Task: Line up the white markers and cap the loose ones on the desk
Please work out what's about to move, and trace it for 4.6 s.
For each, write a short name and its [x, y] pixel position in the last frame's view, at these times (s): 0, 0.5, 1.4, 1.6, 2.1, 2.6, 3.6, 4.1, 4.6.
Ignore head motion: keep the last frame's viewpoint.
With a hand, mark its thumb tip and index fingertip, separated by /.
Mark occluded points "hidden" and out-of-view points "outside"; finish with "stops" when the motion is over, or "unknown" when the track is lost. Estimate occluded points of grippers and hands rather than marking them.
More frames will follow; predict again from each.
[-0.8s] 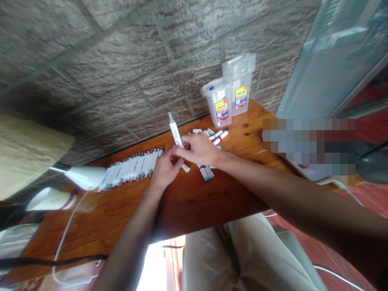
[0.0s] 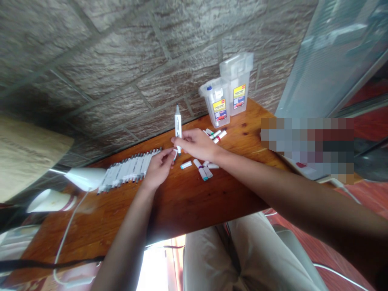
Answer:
white uncapped marker: [178, 129] [187, 122] [188, 124] [187, 124] [188, 123] [187, 122] [184, 125] stops
white marker cap with teal end: [175, 154] [173, 152] [166, 147] [163, 146] [164, 146] [166, 146] [169, 147] stops
left hand: [178, 151]/[179, 153] [173, 150]/[175, 147] [163, 146]/[161, 140] [161, 144]/[160, 140] [162, 143]/[161, 141] [165, 145]/[164, 140] [166, 145]/[167, 141] stops
right hand: [173, 139]/[181, 149] [178, 121]/[182, 133] [178, 129]/[179, 136] [178, 129]/[180, 136] [179, 128]/[180, 135] [178, 129]/[179, 137] [174, 132]/[176, 140] [175, 134]/[177, 142] [175, 135]/[177, 144]

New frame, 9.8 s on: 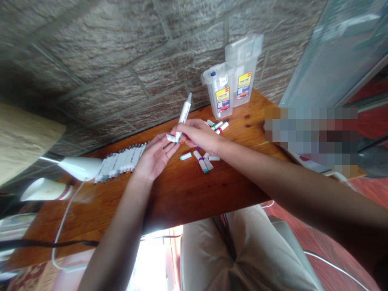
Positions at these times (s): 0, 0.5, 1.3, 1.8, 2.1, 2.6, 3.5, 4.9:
right hand: [173, 128]/[177, 136] [173, 128]/[177, 136] [173, 129]/[177, 137] [172, 130]/[176, 138] [170, 132]/[176, 140] [167, 133]/[176, 142] [167, 134]/[170, 143] [168, 135]/[171, 142]

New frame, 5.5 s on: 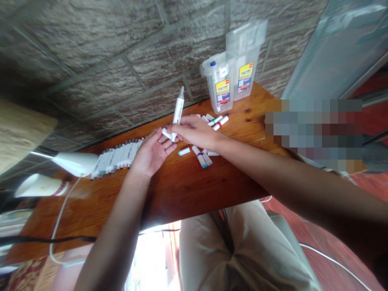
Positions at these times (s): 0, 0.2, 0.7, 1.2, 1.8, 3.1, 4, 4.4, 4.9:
white uncapped marker: [178, 114] [177, 117] [175, 120] [174, 119] [175, 114] [186, 104] [186, 106] [180, 110] [189, 108]
white marker cap with teal end: [167, 133] [166, 134] [165, 133] [164, 132] [156, 131] [159, 140] [179, 142] [177, 136] [177, 136]
left hand: [163, 128]/[166, 131] [164, 129]/[166, 131] [162, 127]/[165, 130] [163, 127]/[165, 130] [162, 131]/[163, 131] [173, 138]/[173, 133] [186, 152]/[186, 142] [183, 151]/[181, 143] [164, 135]/[165, 135]
right hand: [167, 130]/[170, 137] [167, 130]/[169, 138] [164, 136]/[170, 143] [162, 137]/[168, 143] [161, 131]/[168, 136] [179, 112]/[181, 118] [179, 109]/[182, 117] [174, 120]/[177, 128] [180, 114]/[183, 121]

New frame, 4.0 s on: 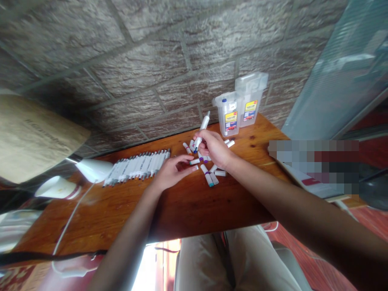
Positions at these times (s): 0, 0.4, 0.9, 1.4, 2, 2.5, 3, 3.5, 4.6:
white uncapped marker: [202, 132] [196, 135] [203, 132] [210, 127] [185, 154] [183, 158] [205, 132] stops
white marker cap with teal end: [196, 168] [196, 168] [196, 168] [196, 168] hidden hidden [194, 160] [196, 161] [182, 151]
left hand: [196, 170]/[197, 160] [193, 168]/[192, 160] [178, 152]/[178, 152] [184, 155]/[186, 154] [173, 148]/[181, 155] [182, 154]/[185, 158] [192, 162]/[194, 159] [195, 164]/[198, 162] [185, 156]/[186, 151]
right hand: [196, 134]/[197, 140] [190, 142]/[192, 148] [195, 137]/[197, 143] [198, 126]/[201, 132] [175, 161]/[181, 170] [174, 172]/[181, 176] [195, 132]/[200, 141] [193, 131]/[196, 143] [192, 138]/[190, 140]

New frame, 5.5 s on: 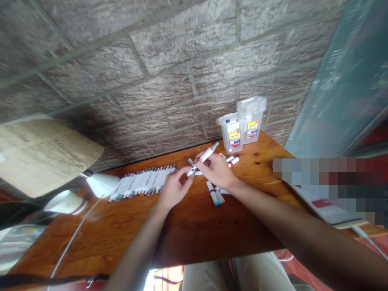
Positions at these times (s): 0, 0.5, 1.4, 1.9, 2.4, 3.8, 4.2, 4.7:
white uncapped marker: [206, 155] [214, 146] [206, 157] [219, 143] [213, 145] [217, 143] [215, 143] [214, 146]
white marker cap with teal end: [190, 171] [191, 171] [190, 171] [188, 170] [191, 172] [192, 171] [201, 178] [202, 182]
left hand: [193, 175]/[195, 171] [193, 174]/[194, 170] [194, 175]/[192, 171] [192, 174]/[190, 171] [195, 176]/[193, 172] [194, 175]/[195, 171] [199, 181]/[197, 181] [203, 187]/[199, 188]
right hand: [198, 162]/[196, 165] [204, 151]/[201, 152] [196, 164]/[194, 165] [209, 145]/[206, 146] [200, 150]/[201, 157] [205, 145]/[204, 151] [205, 144]/[204, 151] [203, 147]/[204, 156]

